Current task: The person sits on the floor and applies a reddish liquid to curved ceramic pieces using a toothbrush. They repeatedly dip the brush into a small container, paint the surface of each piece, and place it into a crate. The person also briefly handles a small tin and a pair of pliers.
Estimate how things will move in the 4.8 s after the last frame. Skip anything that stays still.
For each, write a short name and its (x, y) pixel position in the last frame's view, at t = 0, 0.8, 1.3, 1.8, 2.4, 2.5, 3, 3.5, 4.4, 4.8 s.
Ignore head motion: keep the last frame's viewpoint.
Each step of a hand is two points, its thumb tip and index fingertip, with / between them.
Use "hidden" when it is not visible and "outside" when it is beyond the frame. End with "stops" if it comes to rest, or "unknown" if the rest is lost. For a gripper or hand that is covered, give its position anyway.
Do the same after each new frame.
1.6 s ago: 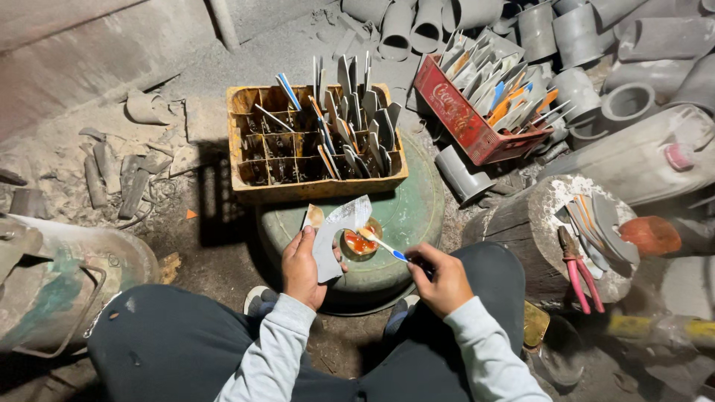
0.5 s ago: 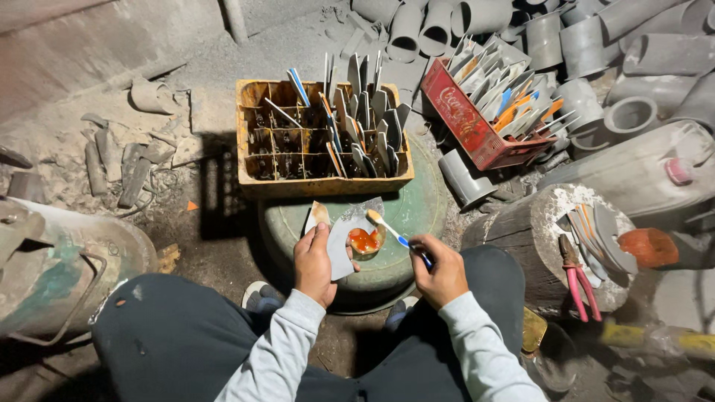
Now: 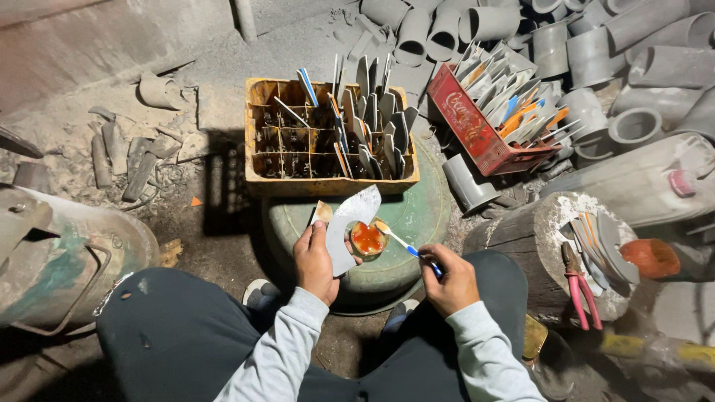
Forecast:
blue and white toothbrush: (406, 245) (403, 247) (393, 239) (392, 244) (416, 233) (432, 226) (419, 204) (384, 237) (414, 245) (405, 238)
gray curved piece: (340, 223) (348, 228) (350, 230) (351, 228) (360, 224) (366, 227) (388, 258) (344, 231) (350, 233) (369, 241)
left hand: (319, 222)/(336, 222) (327, 222)/(344, 228) (329, 226)/(347, 232) (329, 226)/(347, 231) (355, 231)/(359, 214) (363, 239)/(364, 214) (343, 280)/(374, 239) (318, 270)/(323, 235) (331, 271)/(334, 233) (344, 277)/(352, 240)
right hand: (421, 261)/(419, 248) (427, 262)/(424, 246) (405, 267)/(403, 251) (410, 267)/(408, 250) (408, 256)/(400, 269) (416, 249)/(410, 264) (426, 230)/(429, 243) (402, 244)/(395, 233) (427, 259)/(426, 250) (425, 257)/(421, 241)

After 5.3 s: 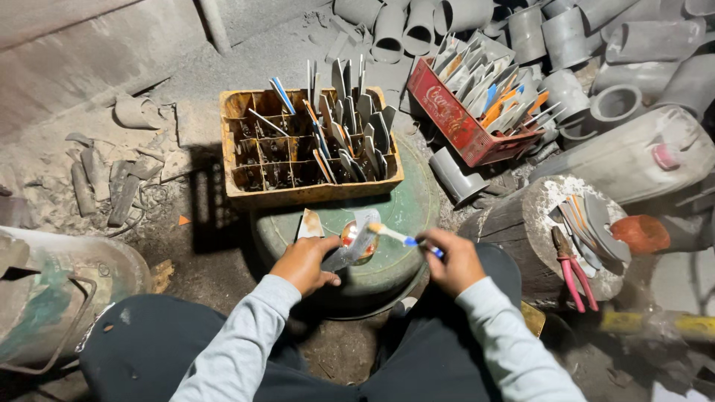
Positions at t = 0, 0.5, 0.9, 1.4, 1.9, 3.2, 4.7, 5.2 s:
blue and white toothbrush: (402, 238) (401, 233) (416, 228) (403, 230) (414, 224) (385, 251) (401, 212) (374, 245)
gray curved piece: (357, 246) (366, 251) (370, 250) (361, 245) (368, 246) (315, 231) (341, 234) (339, 236)
left hand: (337, 285)/(339, 244) (333, 288)/(342, 248) (334, 289)/(344, 249) (336, 283)/(342, 242) (341, 286)/(345, 243) (310, 253)/(313, 245) (314, 256)/(347, 242) (316, 250)/(349, 242)
right hand: (424, 253)/(417, 239) (429, 245)/(421, 231) (437, 239)/(431, 225) (420, 258)/(412, 240) (433, 236)/(428, 225) (406, 267)/(405, 252) (423, 236)/(421, 221) (405, 262)/(397, 242)

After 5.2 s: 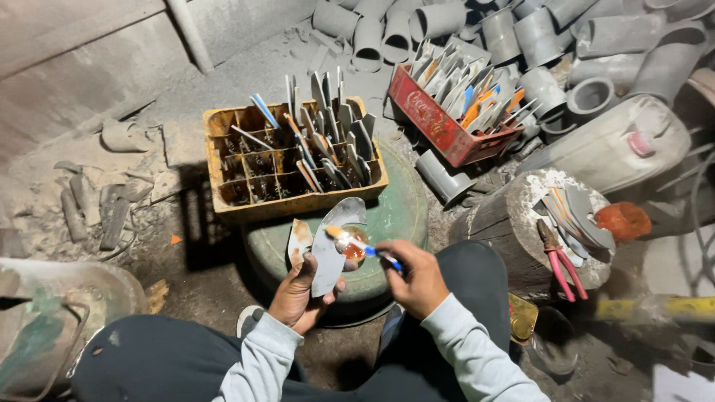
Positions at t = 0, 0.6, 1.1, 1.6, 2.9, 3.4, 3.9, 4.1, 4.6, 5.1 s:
blue and white toothbrush: (363, 247) (379, 229) (365, 251) (398, 229) (369, 238) (367, 236) (381, 254) (380, 272) (369, 240) (371, 237)
gray curved piece: (327, 240) (324, 239) (335, 244) (332, 244) (314, 223) (331, 230) (343, 273) (367, 296) (308, 232) (317, 238)
left hand: (304, 255)/(338, 246) (304, 259)/(337, 247) (304, 260)/(345, 254) (305, 262)/(343, 254) (329, 258)/(331, 231) (324, 268)/(345, 238) (308, 309)/(309, 217) (305, 326)/(343, 270) (288, 269)/(290, 241) (296, 270)/(298, 243)
right hand: (395, 262)/(385, 243) (395, 253)/(391, 236) (402, 261)/(388, 243) (413, 246)/(411, 232) (353, 288)/(358, 247) (350, 281)/(352, 255) (398, 294)/(389, 262) (405, 304)/(383, 269) (388, 250)/(381, 234) (389, 253)/(387, 238)

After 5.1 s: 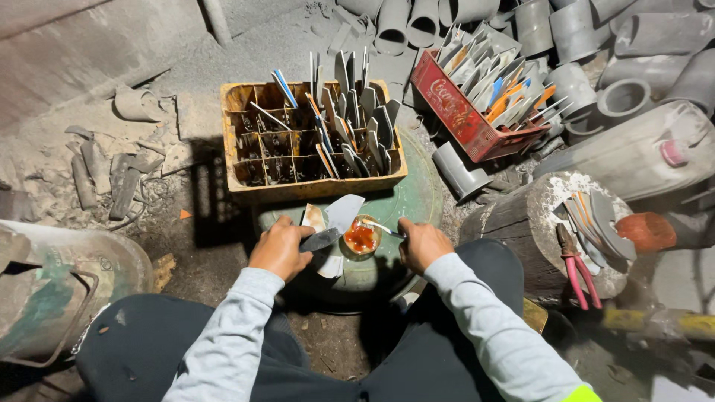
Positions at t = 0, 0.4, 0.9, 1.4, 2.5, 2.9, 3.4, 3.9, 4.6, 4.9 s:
blue and white toothbrush: (387, 229) (391, 252) (398, 253) (381, 250) (398, 233) (399, 226) (378, 254) (408, 227) (439, 171) (410, 186)
gray curved piece: (332, 227) (335, 229) (335, 231) (347, 234) (365, 240) (362, 238) (355, 228) (357, 232) (331, 220) (256, 136)
left hand: (309, 257)/(313, 231) (311, 257)/(315, 230) (310, 262)/(316, 235) (322, 263)/(326, 236) (333, 269)/(339, 242) (333, 269)/(338, 243) (332, 263)/(335, 237) (336, 263)/(332, 237) (305, 250)/(307, 221) (269, 191)/(254, 162)
right hand: (404, 247)/(403, 232) (416, 267)/(410, 247) (417, 263)/(412, 252) (416, 256)/(407, 237) (423, 249)/(416, 230) (421, 245)/(417, 228) (410, 265)/(400, 247) (427, 250)/(420, 231) (450, 196)/(450, 186) (425, 204)/(424, 196)

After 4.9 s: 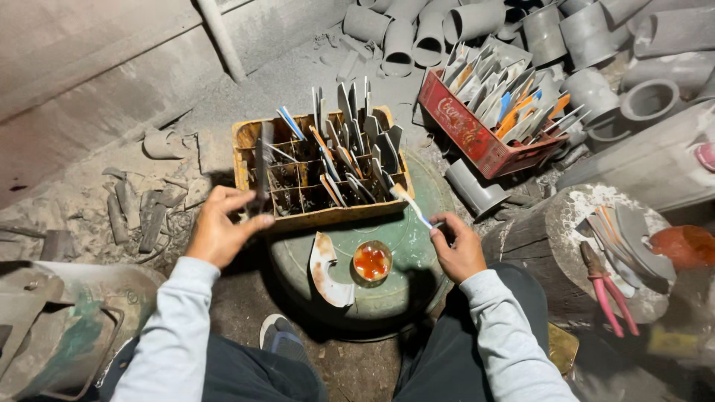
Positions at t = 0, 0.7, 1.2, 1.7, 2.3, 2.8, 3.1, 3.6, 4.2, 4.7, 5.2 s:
blue and white toothbrush: (418, 211) (337, 95) (288, 92) (286, 125) (332, 181) (386, 263) (385, 266) (402, 263) (378, 276) (422, 247) (416, 251)
gray curved piece: (264, 171) (320, 138) (291, 122) (295, 133) (301, 144) stops
white curved piece with rust stains: (323, 271) (323, 271) (323, 271) (323, 271) (325, 247) (319, 268) (325, 270) (328, 258) (346, 261) stops
left hand: (277, 222)/(263, 195) (336, 216)/(301, 171) (274, 176)/(233, 156) (279, 180)/(245, 159) (332, 270)/(318, 256) (314, 273)/(297, 265) (321, 268)/(319, 271) (306, 254)/(320, 255) (325, 259)/(327, 254) (319, 260)/(325, 256) (320, 257)/(327, 254)
right hand: (433, 229)/(433, 220) (332, 144)/(330, 126) (300, 125)/(297, 114) (312, 145)/(309, 127) (353, 199)/(352, 181) (403, 278)/(404, 264) (399, 274)/(402, 264) (424, 272)/(421, 274) (403, 284)/(402, 274) (430, 264)/(431, 255) (431, 279)/(429, 266)

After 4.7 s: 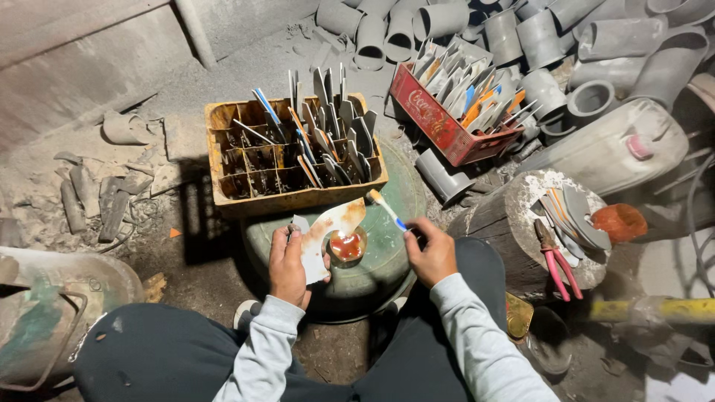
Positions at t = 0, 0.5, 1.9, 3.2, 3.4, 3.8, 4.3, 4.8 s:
blue and white toothbrush: (395, 219) (390, 222) (351, 252) (406, 208) (402, 215) (365, 238) (368, 239) (375, 238)
white curved piece with rust stains: (321, 230) (321, 229) (325, 232) (345, 237) (368, 265) (317, 239) (314, 233) (321, 236)
left hand: (297, 233)/(303, 230) (298, 229)/(305, 227) (304, 230)/(307, 227) (337, 263)/(293, 192) (313, 267)/(362, 235) (296, 274)/(299, 243) (305, 274)/(298, 242) (306, 276)/(304, 241)
right hand: (404, 234)/(404, 226) (404, 246)/(402, 235) (372, 271)/(369, 259) (399, 236)/(405, 251) (404, 238)/(416, 249) (387, 246)/(384, 233) (386, 248)/(382, 239) (392, 250)/(392, 241)

